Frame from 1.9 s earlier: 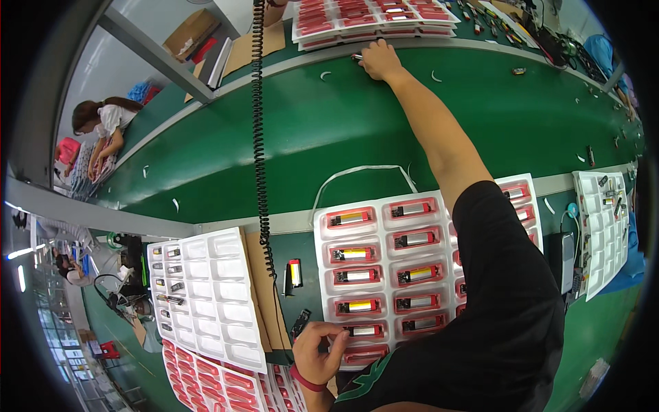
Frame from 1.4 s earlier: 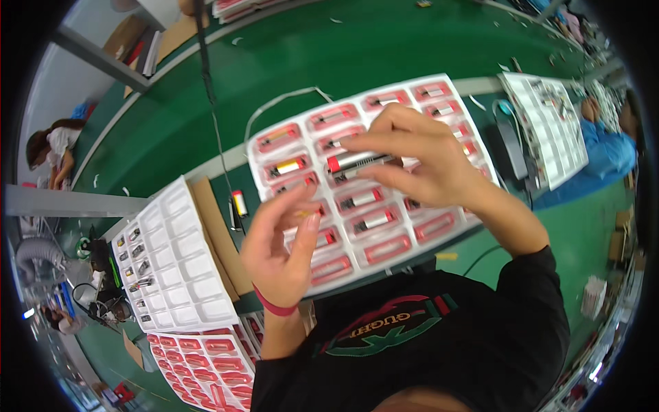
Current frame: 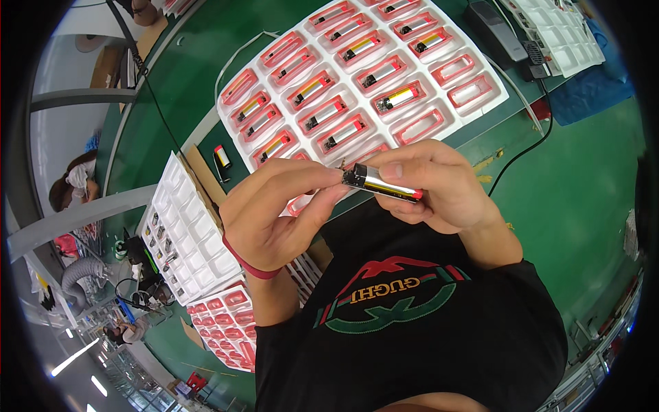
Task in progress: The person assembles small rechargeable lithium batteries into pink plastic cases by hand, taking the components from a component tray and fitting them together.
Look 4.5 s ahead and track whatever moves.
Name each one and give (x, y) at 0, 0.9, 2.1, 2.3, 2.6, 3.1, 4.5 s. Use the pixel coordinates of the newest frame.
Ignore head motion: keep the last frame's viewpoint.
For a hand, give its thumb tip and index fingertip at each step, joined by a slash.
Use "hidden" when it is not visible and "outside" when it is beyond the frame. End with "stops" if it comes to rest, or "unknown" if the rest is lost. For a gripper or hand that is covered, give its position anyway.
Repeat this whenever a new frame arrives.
lithium battery with red cap: (383, 183) (389, 186) (439, 143) (365, 126) (312, 145) (305, 161) hidden
pink plastic case: (453, 69) (453, 69) (362, 112) (336, 140) (321, 151) (306, 163) (296, 204)
left hand: (329, 185)/(322, 169) (342, 200)/(354, 185) (363, 139)/(339, 102) (350, 160)/(326, 126) (342, 166)/(318, 139) (328, 175)/(298, 156) (334, 192)/(313, 182)
right hand: (386, 167)/(361, 188) (404, 170)/(385, 184) (455, 151)/(449, 111) (391, 136)/(394, 97) (348, 141)/(354, 110) (321, 154)/(332, 121) (353, 182)/(339, 163)

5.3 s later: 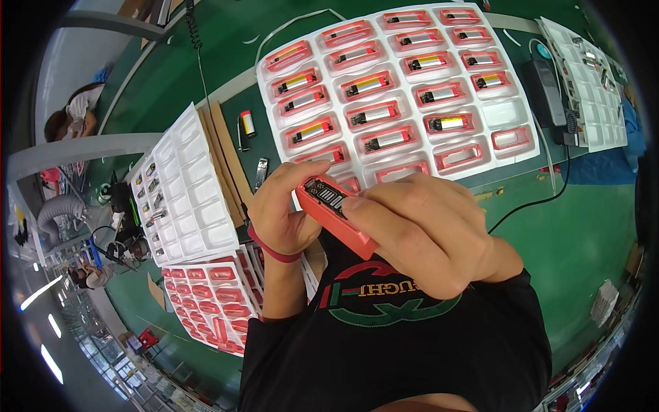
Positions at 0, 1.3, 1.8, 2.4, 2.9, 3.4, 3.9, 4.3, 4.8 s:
lithium battery with red cap: (329, 198) hidden (512, 124) (500, 114) stops
pink plastic case: (336, 219) (406, 218) (513, 126) (500, 116) stops
lithium battery with red cap: hidden outside outside outside outside (385, 123) (400, 170) (416, 184) (373, 167)
pink plastic case: hidden hidden (333, 190) (338, 189) (317, 215) (283, 204) (345, 217) (371, 229) (304, 190)
left hand: (335, 188)/(319, 159) (377, 227)/(381, 200) (301, 224)/(304, 210) (345, 201)/(343, 177) (328, 212)/(312, 187) (327, 194)/(314, 181) (351, 196)/(353, 181) (371, 214)/(368, 204) (327, 190)/(314, 156)
right hand: (367, 220)/(364, 196) (413, 215)/(412, 200) (517, 109)/(513, 99) (454, 9)/outside outside (396, 127)/(374, 117) (400, 159)/(383, 169) (411, 180)/(393, 178) (387, 173)/(369, 155)

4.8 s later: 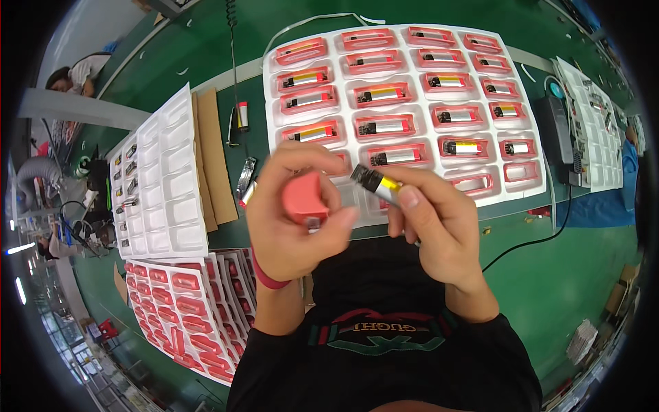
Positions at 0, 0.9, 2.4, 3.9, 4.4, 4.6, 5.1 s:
lithium battery with red cap: (381, 186) (422, 172) hidden hidden (333, 205) (328, 210) (328, 210)
pink plastic case: (305, 198) (385, 167) (382, 173) (323, 229) (331, 210) stops
left hand: (331, 203)/(320, 159) (397, 197)/(364, 145) (362, 184)/(361, 152) (317, 228)/(300, 204) (315, 211)/(309, 185) (271, 183)/(258, 165) (114, 188)/(118, 185)
right hand: (402, 193)/(382, 171) (448, 191)/(461, 142) (399, 188)/(407, 161) (411, 248)/(429, 191) (444, 213)/(450, 195) (443, 210)/(445, 198) (449, 209)/(445, 197)

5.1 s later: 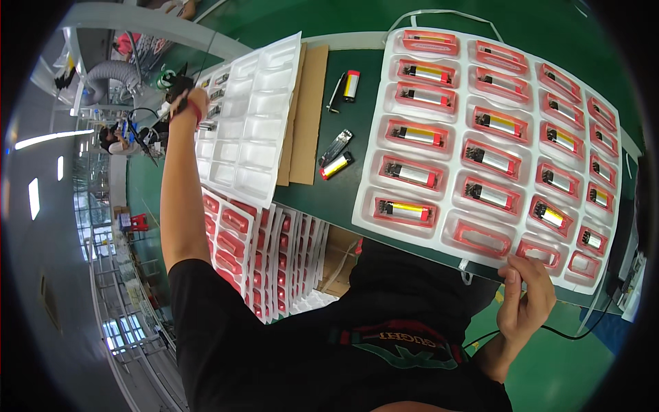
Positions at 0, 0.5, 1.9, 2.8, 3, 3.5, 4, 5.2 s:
lithium battery with red cap: hidden hidden (523, 247) (562, 245) (568, 250) (563, 255) (514, 211) (496, 188)
pink plastic case: (482, 239) (482, 239) (482, 239) (500, 239) (502, 253) (489, 172) (493, 203) (491, 186)
left hand: (199, 102)/(204, 100) (200, 133)/(202, 126) (469, 221)/(493, 215) (469, 242)/(500, 229) (466, 246)/(506, 231) (463, 196)/(448, 138) (477, 221)/(479, 171) (472, 203)/(471, 161)
right hand: (510, 269)/(513, 257) (499, 269)/(509, 260) (502, 266)/(519, 232) (574, 265)/(583, 233) (559, 267)/(579, 240) (559, 259)/(586, 230) (509, 223)/(545, 194) (496, 198)/(527, 203)

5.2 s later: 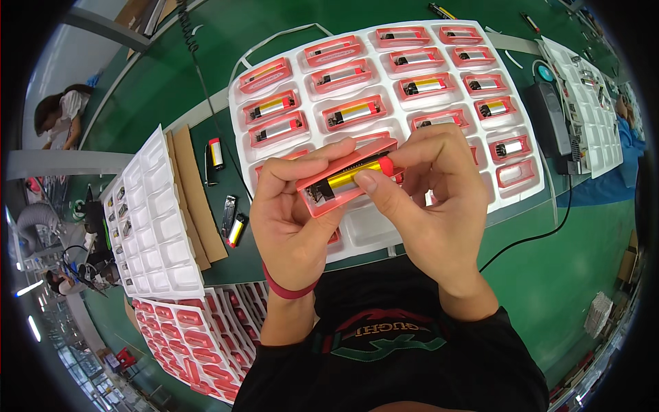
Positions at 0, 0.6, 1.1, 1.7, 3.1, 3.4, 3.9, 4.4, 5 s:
lithium battery with red cap: (350, 177) hidden hidden (356, 212) (383, 216) stops
pink plastic case: (345, 179) (352, 177) (397, 198) (365, 240) (384, 219) stops
lithium battery with red cap: (443, 12) (443, 12) (443, 12) (443, 12) (363, 17) (357, 0) (389, 268) (376, 297) (323, 285)
left hand: (348, 200)/(321, 167) (335, 198)/(325, 157) (372, 210)/(370, 171) (343, 209)/(331, 167) (368, 229)/(374, 213) (329, 219)/(327, 201) (375, 267)/(378, 249) (364, 297)/(355, 281) (323, 289)/(315, 280)
right hand: (368, 182)/(401, 166) (365, 193)/(384, 154) (391, 209)/(396, 185) (411, 232)/(402, 203) (365, 22)/(378, 18) (365, 20)/(367, 14) (405, 259)/(408, 238) (392, 288)/(393, 260) (343, 275)/(340, 243)

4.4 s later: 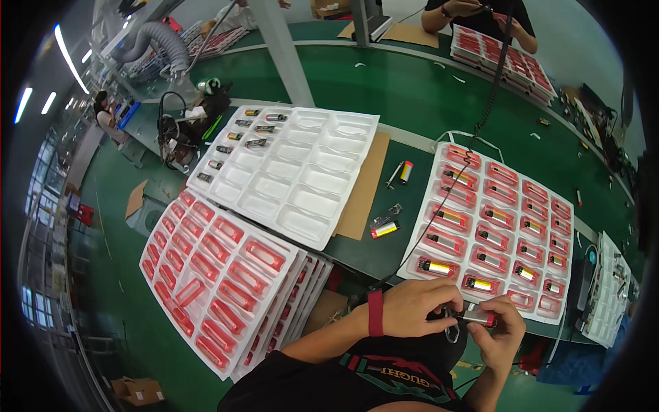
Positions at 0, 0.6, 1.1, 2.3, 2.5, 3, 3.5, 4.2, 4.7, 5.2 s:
lithium battery with red cap: (476, 316) (448, 296) (475, 264) (572, 279) (565, 271) (548, 264) (549, 278) (575, 298) (592, 266) (561, 251)
pink plastic case: (520, 300) (520, 300) (520, 300) (520, 300) (520, 300) (520, 300) (520, 300) (521, 298) (525, 271) (512, 266)
left hand: (450, 323)/(455, 308) (428, 304)/(429, 294) (443, 268)/(451, 253) (519, 274)/(535, 263) (510, 267)/(522, 260) (485, 256)/(499, 253) (495, 271)/(502, 265) (504, 300)/(523, 288) (515, 285)/(525, 258) (504, 283)/(519, 260)
right hand: (467, 326)/(481, 306) (449, 301)/(464, 278) (470, 274)/(480, 254) (539, 288)/(546, 270) (527, 282)/(535, 265) (508, 278)/(519, 260) (531, 293)/(518, 276) (560, 316)/(563, 305) (547, 303)/(552, 290) (521, 279)/(531, 263)

